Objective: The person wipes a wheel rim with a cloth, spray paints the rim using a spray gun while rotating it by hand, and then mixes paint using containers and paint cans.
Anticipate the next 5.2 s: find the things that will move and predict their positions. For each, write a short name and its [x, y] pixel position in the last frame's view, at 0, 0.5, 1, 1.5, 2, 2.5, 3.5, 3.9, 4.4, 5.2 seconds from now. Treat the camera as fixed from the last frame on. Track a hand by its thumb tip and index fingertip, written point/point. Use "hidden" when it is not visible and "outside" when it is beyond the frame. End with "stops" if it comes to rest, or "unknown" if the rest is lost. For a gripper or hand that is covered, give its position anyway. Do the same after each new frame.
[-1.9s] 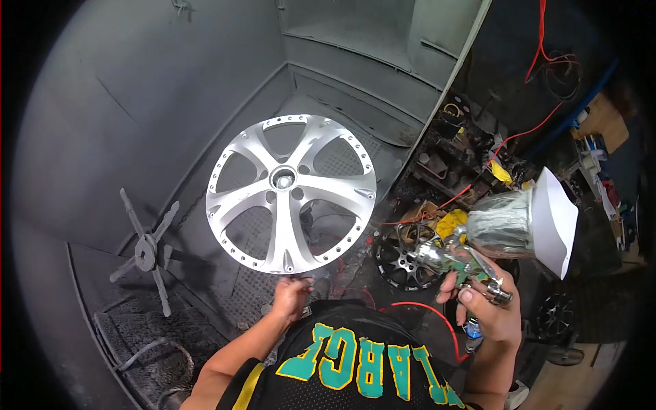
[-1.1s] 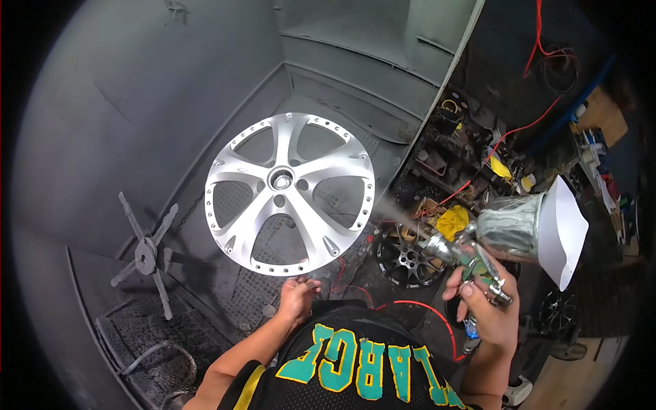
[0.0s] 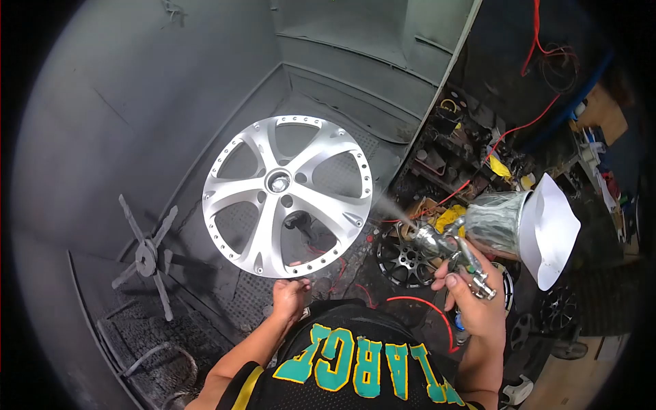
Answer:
silver five-spoke wheel rim: [282, 189] [251, 208] [247, 207] [243, 209] [240, 210] [227, 216] [222, 221] [241, 210] stops
metal spray gun with paper-covered cup: [482, 241] [440, 293] [444, 295] [404, 312] [434, 315] [375, 325] [346, 327] [350, 325] [400, 290] [403, 292]
left hand: [302, 284]/[296, 263] [280, 300]/[279, 284] [235, 291]/[228, 275] [261, 299]/[256, 278] [220, 286]/[211, 270] [248, 303]/[244, 284] [271, 310]/[268, 284] [293, 302]/[290, 277] [273, 299]/[262, 270] [269, 297]/[260, 272]
right hand: [447, 279]/[449, 242] [396, 326]/[408, 287] [402, 322]/[418, 284] [369, 352]/[377, 307] [395, 332]/[417, 298] [344, 365]/[356, 319] [322, 369]/[336, 323] [327, 373]/[324, 335] [365, 342]/[379, 297] [365, 337]/[381, 294]

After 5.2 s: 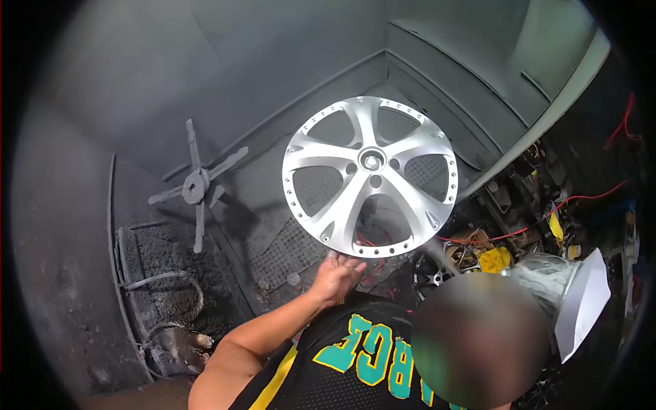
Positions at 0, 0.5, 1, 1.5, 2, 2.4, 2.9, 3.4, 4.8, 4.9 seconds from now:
silver five-spoke wheel rim: [371, 168] [372, 168] [382, 165] [383, 163] [404, 157] [405, 146] [405, 146] [398, 137] [394, 139] [393, 139]
metal spray gun with paper-covered cup: [525, 297] [508, 303] [505, 308] [535, 289] [525, 288] [559, 263] [553, 203] [501, 101] [498, 109] [508, 108]
left hand: [353, 269]/[351, 241] [364, 271]/[364, 248] [379, 274]/[376, 246] [354, 253]/[351, 233] [411, 277]/[418, 259] [374, 290]/[384, 281] [370, 281]/[378, 274] [327, 199]/[325, 181] [353, 216]/[346, 199] [364, 227]/[359, 209]
right hand: [485, 333]/[496, 297] [457, 348]/[463, 311] [473, 352]/[474, 318] [507, 320]/[513, 287] [496, 333]/[491, 301] [539, 288]/[541, 262] [546, 255]/[529, 219] [488, 129]/[478, 111] [479, 138]/[472, 119] [487, 132]/[484, 113]

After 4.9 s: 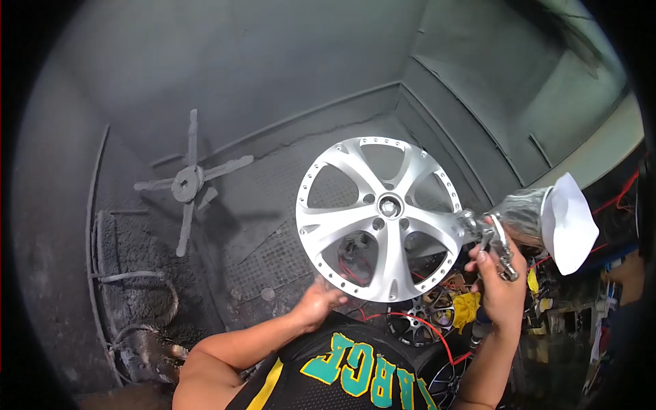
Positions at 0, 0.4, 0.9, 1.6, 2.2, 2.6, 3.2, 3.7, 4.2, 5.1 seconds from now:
silver five-spoke wheel rim: [385, 211] [383, 211] [382, 211] [400, 220] [400, 220] [400, 220] [400, 220] [400, 220] [400, 220] [406, 220]
metal spray gun with paper-covered cup: [512, 230] [482, 251] [515, 240] [531, 350] [507, 362] [507, 364] [504, 363] [522, 365] [523, 376] [534, 376]
left hand: [339, 294]/[337, 270] [312, 260]/[310, 242] [322, 287]/[325, 273] [383, 337]/[400, 333] outside outside unknown
right hand: [481, 254]/[485, 224] [454, 292]/[452, 253] [482, 260]/[491, 232] [507, 367]/[512, 346] [482, 378]/[488, 356] [482, 378]/[489, 356] [480, 379]/[487, 357] [498, 377]/[509, 353] [502, 401]/[502, 373] [515, 393]/[517, 369]

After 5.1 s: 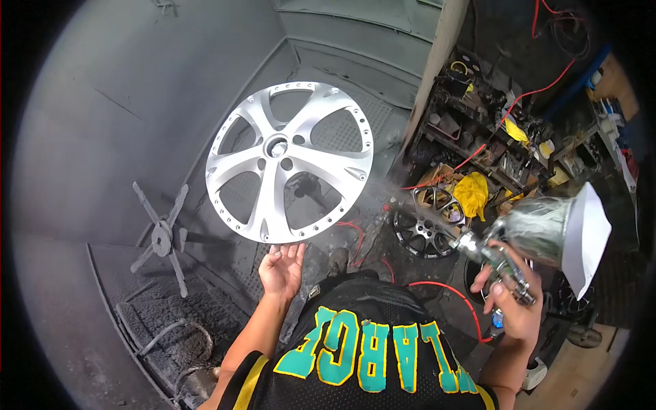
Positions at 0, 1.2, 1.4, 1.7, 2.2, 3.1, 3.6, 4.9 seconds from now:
silver five-spoke wheel rim: [282, 154] [269, 162] [262, 166] [266, 164] [250, 174] [267, 163] [270, 159] [276, 158]
metal spray gun with paper-covered cup: [523, 248] [488, 287] [475, 306] [503, 284] [452, 319] [501, 280] [503, 275] [511, 272]
left hand: [277, 254]/[282, 231] [232, 257]/[259, 236] [208, 251]/[238, 234] [186, 239]/[214, 225] [217, 267]/[253, 244] [203, 247]/[234, 228] [214, 248]/[245, 230] [209, 234]/[235, 224]
right hand: [497, 286]/[492, 245] [451, 339]/[453, 293] [437, 350]/[443, 304] [459, 325]/[472, 282] [418, 360]/[432, 313] [463, 316]/[479, 271] [458, 322]/[468, 280] [482, 310]/[489, 270]

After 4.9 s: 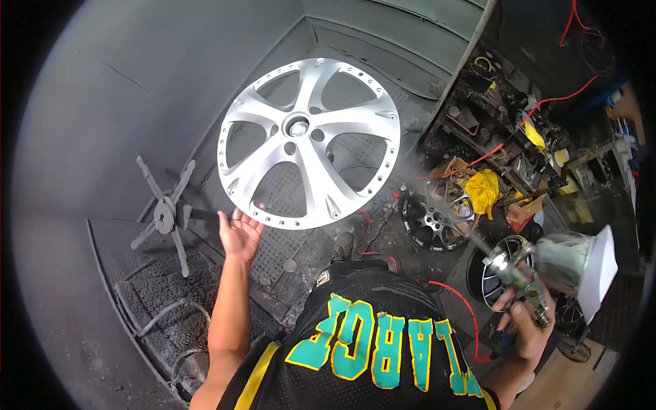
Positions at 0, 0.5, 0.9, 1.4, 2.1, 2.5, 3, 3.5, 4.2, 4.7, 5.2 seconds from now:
metal spray gun with paper-covered cup: [543, 273] [555, 248] [492, 250] [479, 252] [513, 92] [512, 117] [555, 108] [546, 120] [543, 130] [552, 125] [545, 123]
left hand: [221, 211]/[250, 202] [324, 309]/[320, 303] [356, 287]/[357, 272] [372, 254]/[374, 233] [353, 231]/[359, 210] [363, 221]/[358, 199] [362, 233]/[362, 216] [297, 225]/[290, 218] [308, 237]/[300, 219] [322, 240]/[315, 222] [273, 229]/[264, 215]
right hand: [518, 308]/[521, 270] [527, 273]/[531, 238] [458, 278]/[461, 248] [445, 299]/[435, 263] [491, 155]/[481, 114] [506, 173]/[481, 133] [538, 138]/[528, 108] [537, 179]/[511, 135] [542, 188]/[514, 144] [532, 163]/[522, 131] [530, 170]/[511, 132]

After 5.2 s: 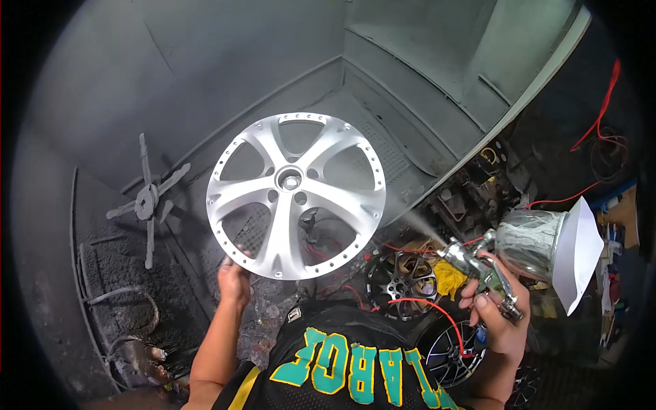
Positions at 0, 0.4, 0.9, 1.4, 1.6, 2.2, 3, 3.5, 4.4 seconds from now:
metal spray gun with paper-covered cup: [515, 258] [515, 267] [523, 256] [500, 283] [497, 274] [449, 307] [428, 305] [474, 276] [478, 277]
left hand: [243, 263]/[239, 247] [267, 277]/[267, 262] [253, 267]/[251, 251] [302, 294]/[305, 274] [283, 289]/[282, 268] [279, 288]/[272, 269] [318, 289]/[322, 271] [296, 285]/[288, 265] [294, 286]/[287, 266]
right hand: [481, 299]/[481, 257] [485, 308]/[483, 267] [490, 286]/[494, 249] [471, 329]/[468, 282] [465, 319]/[465, 271] [421, 355]/[416, 314] [406, 359]/[405, 313] [447, 325]/[454, 277] [452, 325]/[458, 276]

